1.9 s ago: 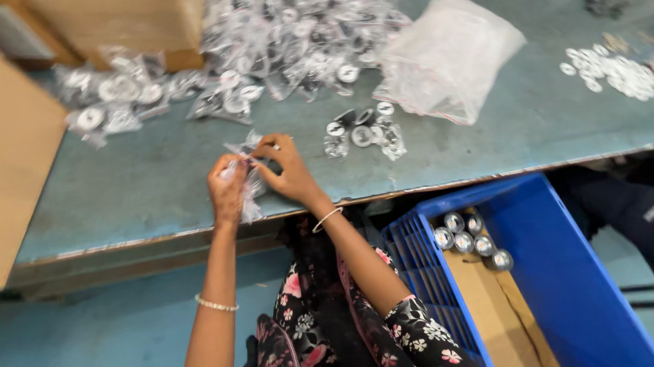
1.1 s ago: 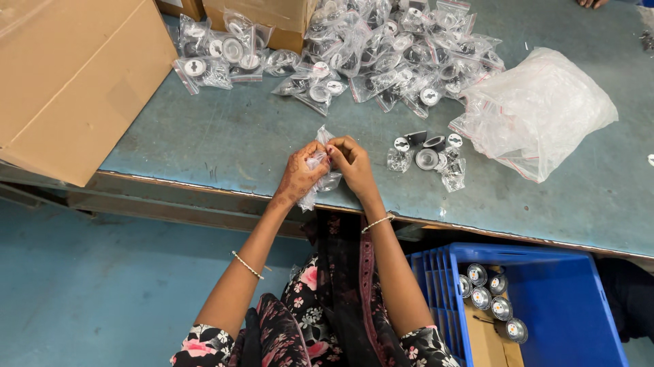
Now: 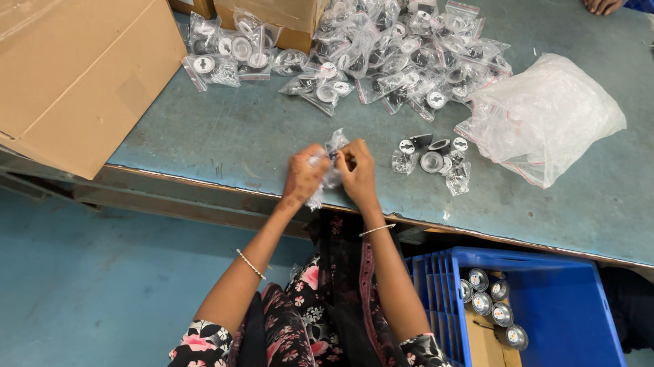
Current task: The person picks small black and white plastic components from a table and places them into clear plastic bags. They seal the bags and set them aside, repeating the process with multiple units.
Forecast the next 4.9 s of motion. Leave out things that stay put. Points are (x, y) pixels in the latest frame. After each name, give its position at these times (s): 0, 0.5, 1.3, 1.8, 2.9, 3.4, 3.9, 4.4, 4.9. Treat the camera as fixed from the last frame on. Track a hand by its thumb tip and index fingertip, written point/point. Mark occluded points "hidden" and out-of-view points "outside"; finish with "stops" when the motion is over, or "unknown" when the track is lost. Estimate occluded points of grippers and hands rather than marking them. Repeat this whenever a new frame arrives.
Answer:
bunch of empty clear zip bags: (320, 179) (320, 179) (316, 178) (317, 179) (314, 172) (299, 172) (304, 187) (292, 182) (300, 190)
small zip bag of lamp parts: (335, 151) (338, 148) (386, 139) (401, 135) hidden hidden hidden hidden hidden
small zip bag of lamp parts: (327, 95) (327, 95) (327, 95) (327, 95) (327, 95) (335, 129) (362, 189) (306, 160) (312, 163)
left hand: (325, 157)/(324, 161) (322, 154)/(321, 143) (324, 151)/(326, 140) (324, 153)/(328, 154) (319, 162)/(318, 151) (301, 159)/(299, 138) (327, 179)/(333, 173) (314, 163)/(319, 160) (321, 171)/(321, 172)
right hand: (338, 153)/(342, 156) (355, 155)/(353, 155) (408, 122)/(408, 126) (421, 110)/(421, 114) (340, 111)/(337, 89) (337, 126)/(342, 130) (361, 172)/(350, 173) (333, 169)/(338, 165) (328, 170)/(323, 175)

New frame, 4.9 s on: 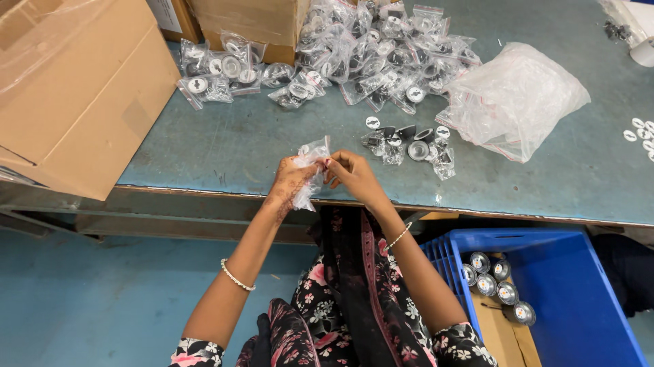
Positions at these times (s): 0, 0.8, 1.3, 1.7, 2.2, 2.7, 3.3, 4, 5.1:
bunch of empty clear zip bags: (306, 183) (317, 158) (330, 152) (324, 157) (317, 152) (289, 144) (314, 165) (329, 185) (353, 170)
small zip bag of lamp parts: (314, 158) (333, 140) (365, 129) (361, 123) (361, 97) hidden hidden hidden hidden
small zip bag of lamp parts: (292, 94) (292, 94) (292, 94) (292, 94) (292, 94) (292, 96) (361, 126) (339, 165) (359, 155)
left hand: (323, 163)/(323, 165) (336, 134)/(326, 121) (338, 126)/(341, 127) (327, 137)/(323, 136) (322, 131)/(317, 124) (283, 137)/(283, 125) (316, 139)/(320, 139) (345, 166)/(344, 163) (351, 143)/(362, 142)
right hand: (329, 162)/(325, 167) (357, 152)/(344, 158) (392, 133)/(383, 134) (376, 104)/(378, 108) (376, 84)/(375, 89) (304, 114)/(291, 85) (388, 137)/(383, 138) (363, 170)/(361, 164) (380, 154)/(379, 161)

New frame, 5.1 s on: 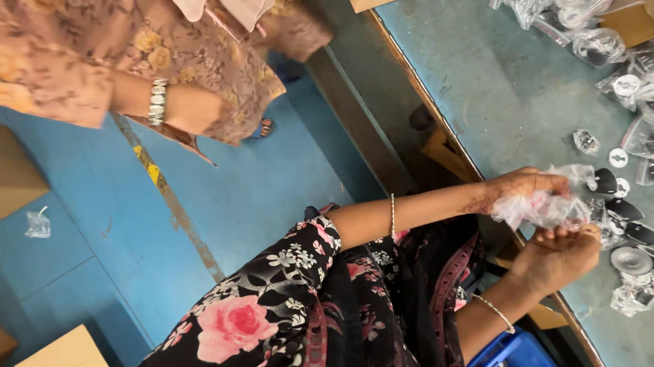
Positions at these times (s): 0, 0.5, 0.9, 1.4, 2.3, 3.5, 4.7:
bunch of empty clear zip bags: (526, 209) (586, 200) (541, 199) (530, 189) (537, 197) (512, 164) (470, 275)
small zip bag of lamp parts: (562, 207) (571, 218) (592, 233) (616, 209) outside hidden hidden
small zip bag of lamp parts: hidden hidden hidden hidden hidden outside (528, 327)
white slotted disc: hidden hidden (564, 225) (553, 219) (535, 208) stops
black plastic cup: hidden hidden hidden hidden (603, 202) (546, 180) (546, 180)
left hand: (562, 189)/(570, 199) (594, 205)/(614, 175) (569, 205)/(569, 192) (555, 187)/(568, 167) (560, 206)/(581, 178) (528, 154)/(544, 140) (500, 288)/(504, 292)
right hand: (591, 232)/(581, 235) (576, 236)/(562, 224) (596, 261)/(585, 254) outside outside outside (570, 327)/(564, 320)

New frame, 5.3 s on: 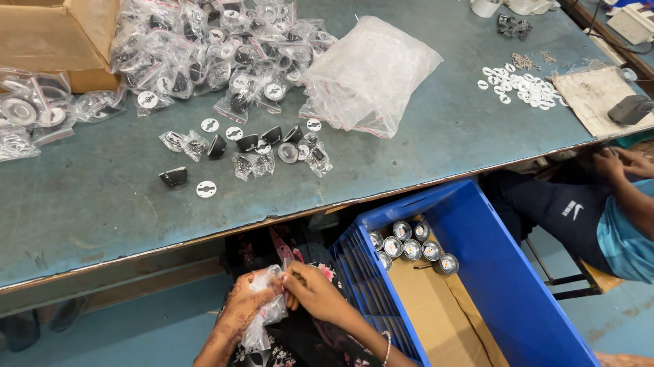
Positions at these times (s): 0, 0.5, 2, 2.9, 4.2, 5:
bunch of empty clear zip bags: (262, 311) (233, 310) (247, 326) (197, 216) (199, 214) (203, 212)
small zip bag of lamp parts: (272, 280) (258, 278) (277, 294) (224, 170) (206, 151) (219, 167)
left hand: (280, 287)/(283, 287) (250, 274)/(260, 269) (271, 297)/(267, 293) (195, 192)/(188, 192) (201, 191)/(190, 185) (204, 191)/(192, 185)
right hand: (282, 276)/(285, 286) (286, 271)/(289, 286) (291, 289)/(305, 303) (248, 153)/(243, 153) (213, 125)/(215, 123) (233, 137)/(236, 134)

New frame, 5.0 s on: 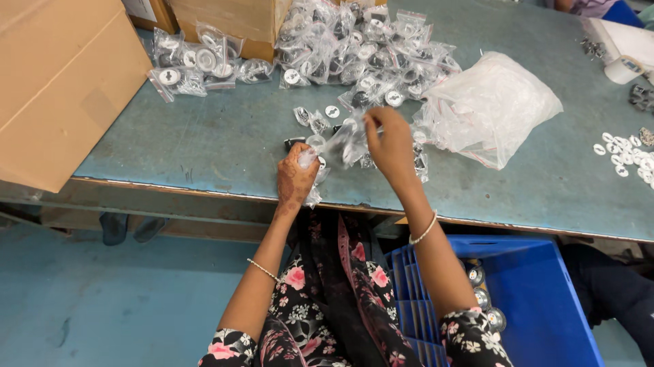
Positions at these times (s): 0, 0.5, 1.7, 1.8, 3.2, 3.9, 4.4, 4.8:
bunch of empty clear zip bags: (310, 175) (312, 174) (367, 172) (382, 170) (422, 105) hidden hidden hidden
small zip bag of lamp parts: (347, 140) (370, 121) hidden hidden hidden hidden hidden hidden
large translucent plastic bag: (490, 108) (490, 108) (490, 108) (490, 108) (493, 103) (506, 117) (502, 146) (515, 135)
left hand: (318, 159)/(309, 150) (319, 158)/(310, 149) (361, 137)/(367, 137) (380, 134)/(393, 140) (432, 108)/(417, 93) (486, 131)/(491, 127) (479, 132)/(490, 130) (497, 115)/(495, 122)
right hand: (370, 118)/(372, 116) (391, 107)/(390, 107) (380, 174)/(374, 159) (382, 184)/(384, 156) (446, 131)/(458, 120) (495, 118)/(502, 113) (461, 147)/(461, 139) (476, 134)/(471, 128)

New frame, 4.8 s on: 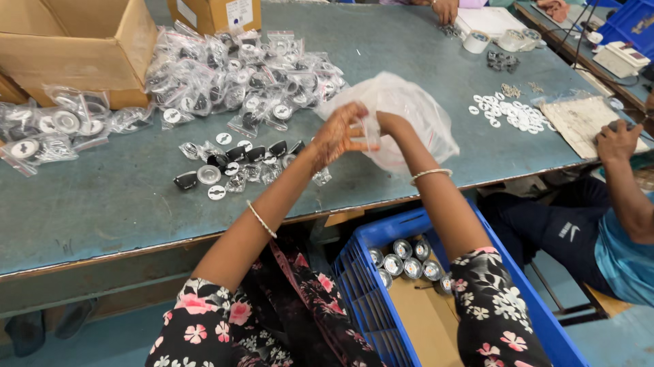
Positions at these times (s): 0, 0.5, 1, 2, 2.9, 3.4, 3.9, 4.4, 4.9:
large translucent plastic bag: (393, 120) (397, 123) (391, 142) (382, 135) (382, 135) (382, 135) (382, 135) (382, 135) (406, 134)
small clear zip bag with red strip: hidden hidden hidden hidden hidden hidden (90, 131) (98, 132) (120, 179)
left hand: (361, 108)/(367, 114) (364, 108)/(367, 115) (364, 151)/(368, 154) (355, 175)/(334, 149) (321, 339)/(324, 302) (224, 188)/(225, 178) (106, 146)/(72, 129) (86, 123)/(85, 128) (101, 178)/(116, 174)
right hand: (366, 127)/(362, 122) (388, 154)/(382, 106) (352, 137)/(343, 107) (361, 211)/(358, 198) (317, 168)/(328, 157) (317, 161)/(323, 154) (308, 170)/(322, 152) (309, 191)/(307, 178) (381, 188)/(390, 189)

